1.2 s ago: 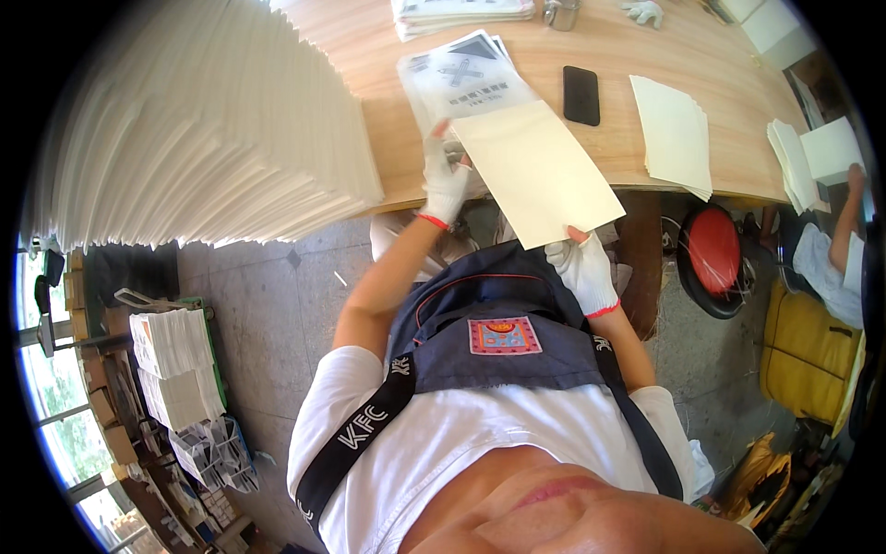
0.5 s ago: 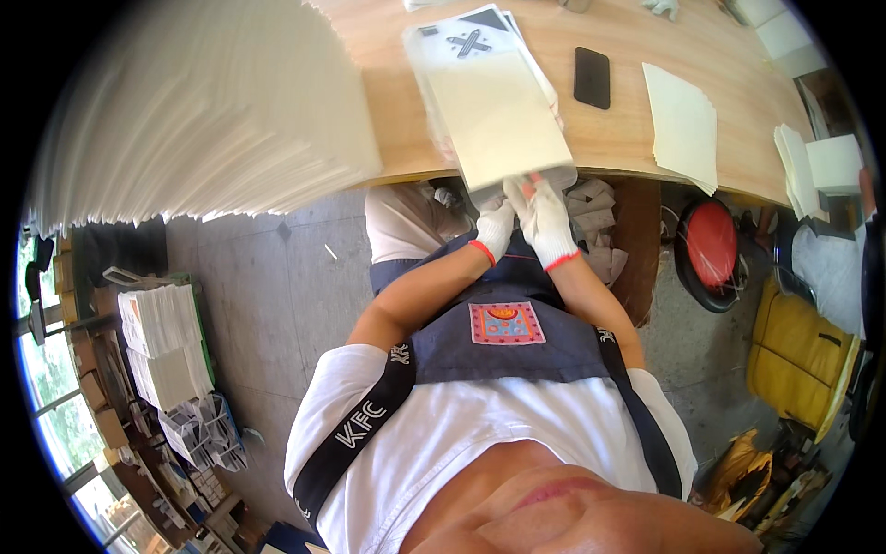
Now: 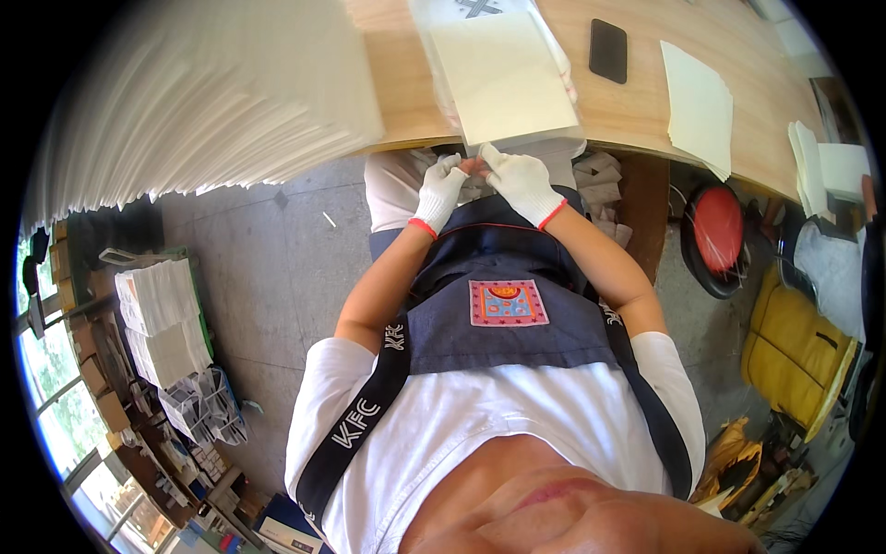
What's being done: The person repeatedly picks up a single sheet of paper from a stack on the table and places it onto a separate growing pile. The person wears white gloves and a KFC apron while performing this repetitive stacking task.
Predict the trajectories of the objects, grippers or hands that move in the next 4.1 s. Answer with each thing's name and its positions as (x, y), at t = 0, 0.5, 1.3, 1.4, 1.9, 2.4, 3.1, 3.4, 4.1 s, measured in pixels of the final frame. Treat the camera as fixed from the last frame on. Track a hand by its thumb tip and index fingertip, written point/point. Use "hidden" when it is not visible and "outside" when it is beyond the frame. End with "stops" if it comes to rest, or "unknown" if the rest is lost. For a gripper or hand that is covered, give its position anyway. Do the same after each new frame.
cream paper sheet: (501, 78) (502, 87) (490, 100) (493, 93) hidden hidden hidden hidden hidden
clear printed plastic bag: (496, 66) (498, 76) (486, 82) (488, 82) hidden hidden hidden hidden hidden
cream paper sheet: (698, 107) (698, 107) (698, 107) (698, 107) hidden hidden (692, 107) (673, 132) (559, 130)
left hand: (468, 161)/(473, 166) (443, 170)/(444, 164) (445, 147)/(440, 144) (463, 136)/(455, 126) unknown
right hand: (486, 172)/(490, 160) (635, 219)/(636, 218) (569, 137)/(557, 156) (557, 140)/(542, 144) unknown

